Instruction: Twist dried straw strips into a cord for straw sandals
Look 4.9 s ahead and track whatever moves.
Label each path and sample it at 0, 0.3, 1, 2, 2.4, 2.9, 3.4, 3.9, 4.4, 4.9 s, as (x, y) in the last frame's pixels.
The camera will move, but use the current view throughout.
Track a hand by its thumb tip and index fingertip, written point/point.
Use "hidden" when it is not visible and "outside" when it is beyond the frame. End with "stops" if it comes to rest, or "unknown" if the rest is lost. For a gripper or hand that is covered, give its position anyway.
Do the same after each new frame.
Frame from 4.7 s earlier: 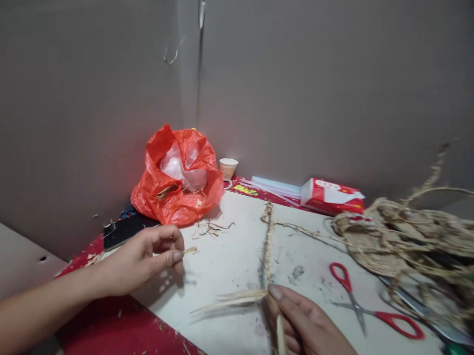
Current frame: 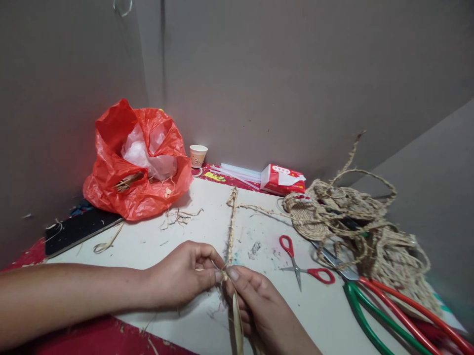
left hand: (226, 277)/(227, 279) (214, 276)/(213, 286) (226, 273)/(217, 284) (219, 278)/(224, 290) (221, 281)/(228, 298) (226, 279)/(223, 286) (222, 286)/(224, 295) (231, 285)/(226, 287) (231, 274)/(224, 279) (223, 278)/(225, 289)
right hand: (227, 268)/(235, 296) (227, 268)/(232, 296) (226, 268)/(233, 298) (224, 280)/(233, 308) (222, 278)/(233, 309) (222, 284)/(235, 309) (214, 301)/(230, 337) (206, 324)/(214, 347) (233, 267)/(221, 271) (223, 272)/(233, 305)

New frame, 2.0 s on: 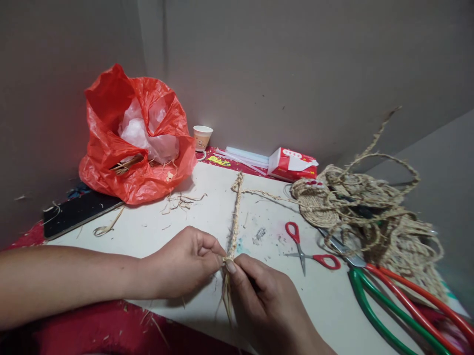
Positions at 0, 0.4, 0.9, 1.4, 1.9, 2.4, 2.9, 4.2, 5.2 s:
left hand: (224, 264)/(228, 275) (225, 267)/(232, 283) (231, 264)/(227, 271) (226, 271)/(228, 279) (236, 271)/(231, 272) (237, 260)/(229, 265) (227, 263)/(230, 274) (220, 299)/(226, 288) (224, 262)/(222, 279)
right hand: (228, 266)/(237, 292) (226, 263)/(236, 293) (226, 268)/(238, 292) (218, 286)/(234, 320) (209, 306)/(216, 326) (239, 253)/(225, 256) (227, 257)/(237, 290) (223, 262)/(220, 289) (226, 262)/(233, 287)

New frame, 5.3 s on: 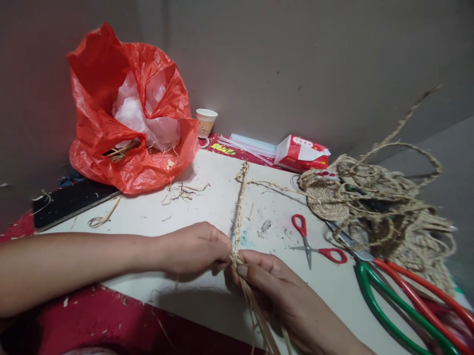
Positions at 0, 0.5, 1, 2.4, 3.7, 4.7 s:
left hand: (230, 258)/(222, 271) (231, 266)/(228, 279) (225, 262)/(219, 275) (248, 263)/(234, 282) (237, 261)/(226, 272) (240, 264)/(226, 277)
right hand: (231, 260)/(235, 285) (234, 269)/(235, 290) (238, 266)/(250, 299) (241, 256)/(273, 289) (245, 260)/(239, 264) (233, 272)/(256, 295)

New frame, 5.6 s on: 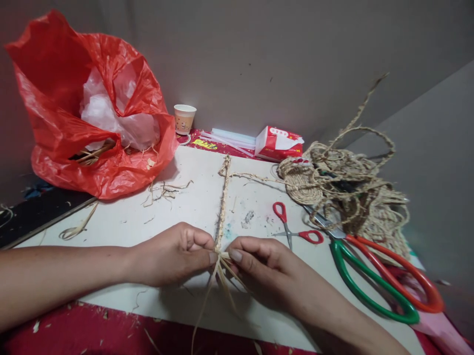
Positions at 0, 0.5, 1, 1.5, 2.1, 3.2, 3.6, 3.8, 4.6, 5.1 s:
braided straw cord: (222, 209) (224, 209) (229, 209) (223, 212) (211, 219) (210, 220) (216, 209) (217, 208) stops
left hand: (228, 254)/(211, 271) (231, 260)/(211, 270) (232, 263)/(211, 272) (218, 263)/(206, 279) (215, 276)/(184, 280) (219, 271)/(206, 296) (214, 267)/(212, 292) (209, 266)/(201, 282) (207, 276)/(212, 278) (211, 263)/(217, 254)
right hand: (227, 253)/(234, 276) (225, 256)/(227, 276) (227, 260)/(241, 282) (219, 265)/(230, 309) (209, 279)/(210, 281) (201, 291)/(202, 288) (210, 261)/(220, 298) (213, 256)/(227, 289) (198, 263)/(208, 291) (212, 261)/(228, 291)

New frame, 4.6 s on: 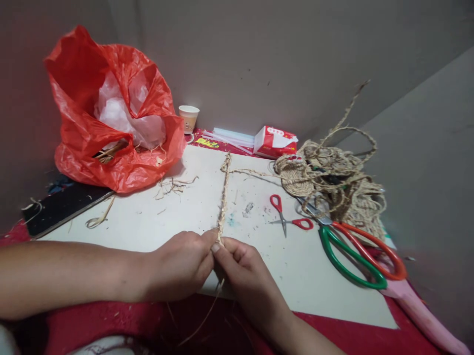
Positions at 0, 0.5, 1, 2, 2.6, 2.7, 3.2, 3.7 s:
left hand: (218, 253)/(221, 256) (222, 241)/(226, 234) (220, 242)/(227, 262) (223, 243)/(218, 262) (231, 241)/(224, 255) (230, 240)/(223, 254) (235, 241)/(223, 257) (221, 249)/(220, 267)
right hand: (211, 242)/(219, 264) (223, 239)/(236, 263) (223, 241)/(225, 263) (223, 253)/(223, 272) (210, 309)/(229, 332) (233, 291)/(250, 321) (225, 234)/(231, 265) (217, 238)/(226, 267)

